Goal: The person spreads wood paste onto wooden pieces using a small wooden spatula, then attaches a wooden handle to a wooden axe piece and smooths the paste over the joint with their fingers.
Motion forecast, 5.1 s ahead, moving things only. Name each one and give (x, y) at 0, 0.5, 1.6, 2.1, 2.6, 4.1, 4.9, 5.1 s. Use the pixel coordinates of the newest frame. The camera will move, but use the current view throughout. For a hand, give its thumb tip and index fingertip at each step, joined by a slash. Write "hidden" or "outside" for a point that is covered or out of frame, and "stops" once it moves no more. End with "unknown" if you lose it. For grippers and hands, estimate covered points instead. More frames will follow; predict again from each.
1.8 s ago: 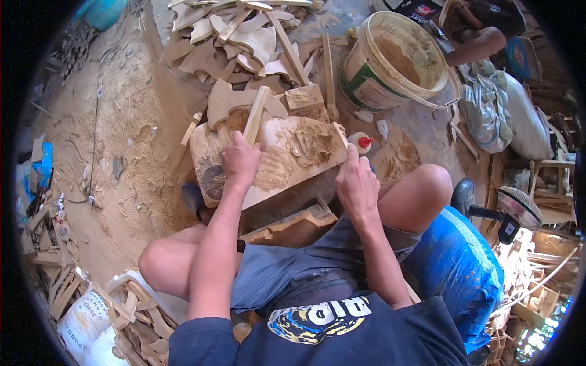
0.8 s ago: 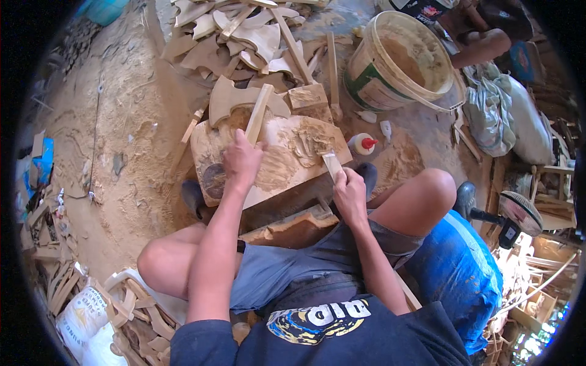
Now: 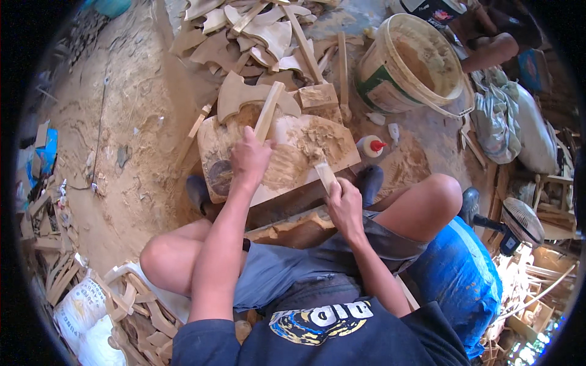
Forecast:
small wooden spatula: (327, 177) (330, 166) (327, 149) (320, 144) (335, 148) (343, 166) (340, 145) (324, 150)
right hand: (336, 183)/(333, 187) (337, 173)/(331, 178) (328, 172)/(331, 151) (327, 171)/(328, 150) (341, 177)/(341, 155) (350, 174)/(341, 181) (343, 166)/(345, 150) (332, 177)/(332, 155)

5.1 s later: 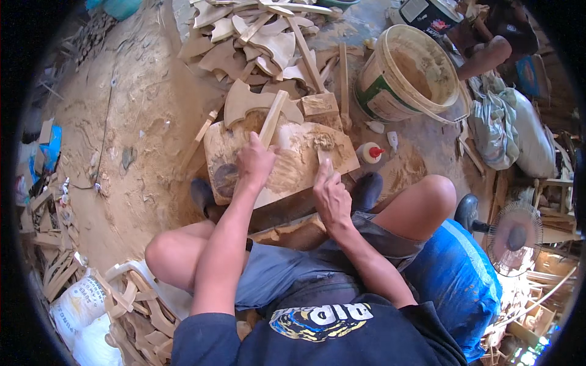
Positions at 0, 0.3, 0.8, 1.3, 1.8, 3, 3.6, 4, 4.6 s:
wooden double-bladed axe: (267, 128) (265, 130) (267, 129) (266, 129) (262, 130) (263, 129) (269, 128) (266, 127) (245, 153)
small wooden spatula: (324, 156) (327, 172) (325, 165) (351, 173) (333, 153) (323, 166) (329, 157) (330, 177) (327, 163)
left hand: (276, 147)/(257, 140) (274, 148)/(256, 143) (274, 148)/(257, 143) (275, 148)/(256, 143) (272, 149)/(254, 144) (275, 147)/(255, 142) (277, 148)/(258, 143) (275, 146)/(256, 140) (244, 167)/(236, 155)
right hand: (331, 182)/(331, 162) (336, 195)/(337, 173) (331, 191)/(331, 170) (358, 182)/(352, 184) (339, 174)/(343, 154) (330, 177)/(323, 190) (337, 185)/(336, 162) (339, 201)/(338, 177) (346, 187)/(335, 164)

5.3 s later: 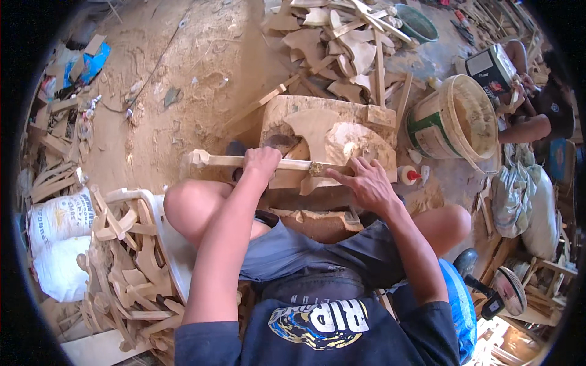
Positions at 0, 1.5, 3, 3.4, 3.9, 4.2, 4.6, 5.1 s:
wooden double-bladed axe: (284, 163) (286, 162) (285, 162) (283, 160) (331, 113) (328, 125) (346, 80) (339, 86)
small wooden spatula: (330, 170) (337, 174) (344, 172) (341, 146) (432, 163) (441, 173) (480, 144) (414, 87)
left hand: (266, 168)/(270, 164) (264, 172)/(268, 163) (265, 171)/(268, 164) (266, 173)/(268, 163) (326, 134)/(318, 125) (346, 140)/(329, 151) (345, 125)/(330, 123) (343, 82)/(350, 83)
right hand: (351, 186)/(328, 170) (355, 195)/(340, 173) (360, 187)/(343, 170) (358, 167)/(349, 149) (424, 176)/(418, 159) (428, 189)/(434, 165) (468, 162)/(474, 132) (396, 97)/(382, 103)

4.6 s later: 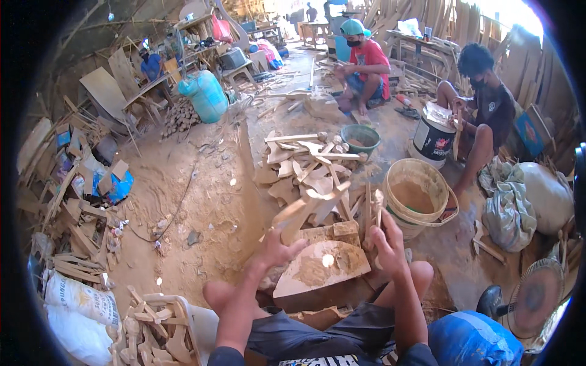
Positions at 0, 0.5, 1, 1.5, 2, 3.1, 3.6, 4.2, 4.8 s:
wooden double-bladed axe: (295, 215) (294, 220) (311, 225) (287, 213) (271, 227) (260, 234) (263, 234) stops
small wooden spatula: (377, 212) (334, 202) (330, 215) (313, 215) (298, 257) (297, 266) (293, 279) (291, 275) (293, 280)
left hand: (301, 241)/(293, 242) (295, 217)/(300, 216) (313, 228)/(314, 210) (291, 205)/(298, 208) (263, 200)/(273, 209) (252, 199)/(261, 209) (257, 199)/(264, 210) stops
right hand: (371, 228)/(372, 208) (323, 214)/(319, 221) (311, 238)/(321, 238) (303, 237)/(303, 234) (314, 256)/(295, 248) (316, 273)/(294, 258) (319, 280)/(292, 267) (314, 271)/(290, 262) (319, 282)/(293, 270)

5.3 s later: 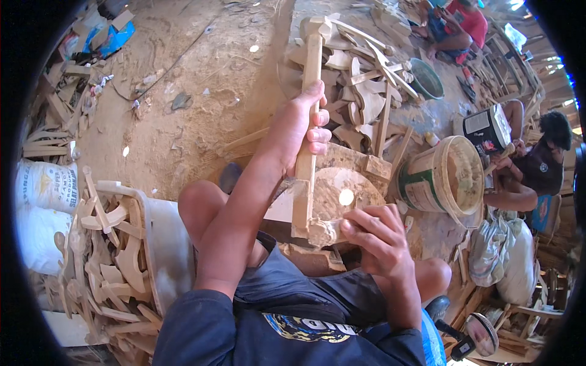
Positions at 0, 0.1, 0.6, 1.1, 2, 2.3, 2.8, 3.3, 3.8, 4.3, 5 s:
wooden double-bladed axe: (308, 142) (305, 142) (306, 140) (301, 135) (310, 106) (344, 115) (298, 128) (309, 120) (348, 168) (382, 212) (478, 202)
small wooden spatula: (335, 231) (349, 224) (348, 228) (352, 217) (389, 202) (393, 203) (444, 174) (502, 202) (484, 198) (478, 202) (530, 205)
left hand: (321, 80)/(322, 101) (318, 78)/(320, 98) (314, 76)/(315, 96) (298, 68)/(300, 86) (324, 80)/(323, 91) (355, 120)/(357, 119) (297, 81)/(294, 96) (344, 152)/(341, 155) (355, 213)/(364, 211) (352, 250)/(363, 248) (324, 281)/(329, 276)
right hand: (362, 245)/(347, 221) (365, 240)/(356, 216) (368, 247)/(356, 220) (370, 245)/(364, 213) (406, 218)/(400, 201) (403, 213)/(396, 203) (440, 191)/(447, 173) (492, 200)/(494, 187) (467, 194)/(462, 195) (448, 219)/(447, 177) (505, 194)/(508, 179)

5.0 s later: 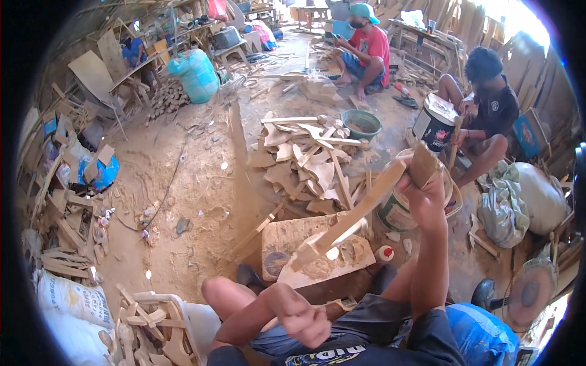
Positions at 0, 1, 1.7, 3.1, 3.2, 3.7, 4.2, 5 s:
wooden double-bladed axe: (371, 199) (276, 221) (244, 217) (238, 218) (240, 216) (243, 219) (238, 219) (249, 227)
small wooden spatula: (422, 166) (333, 183) (287, 251) (291, 252) (287, 247) (288, 248) (293, 250) (308, 244)
left hand: (302, 300)/(298, 293) (260, 183)/(275, 194) (211, 183)/(230, 190) (199, 186)/(220, 188) (199, 185)/(220, 189) (208, 184)/(227, 192) (201, 185)/(222, 188) (215, 183)/(228, 192)
right hand: (392, 178)/(386, 168) (323, 198)/(320, 179) (310, 262)/(291, 249) (312, 265)/(295, 249) (310, 263)/(293, 246) (313, 257)/(295, 244) (313, 261)/(296, 248) (321, 252)/(304, 243)

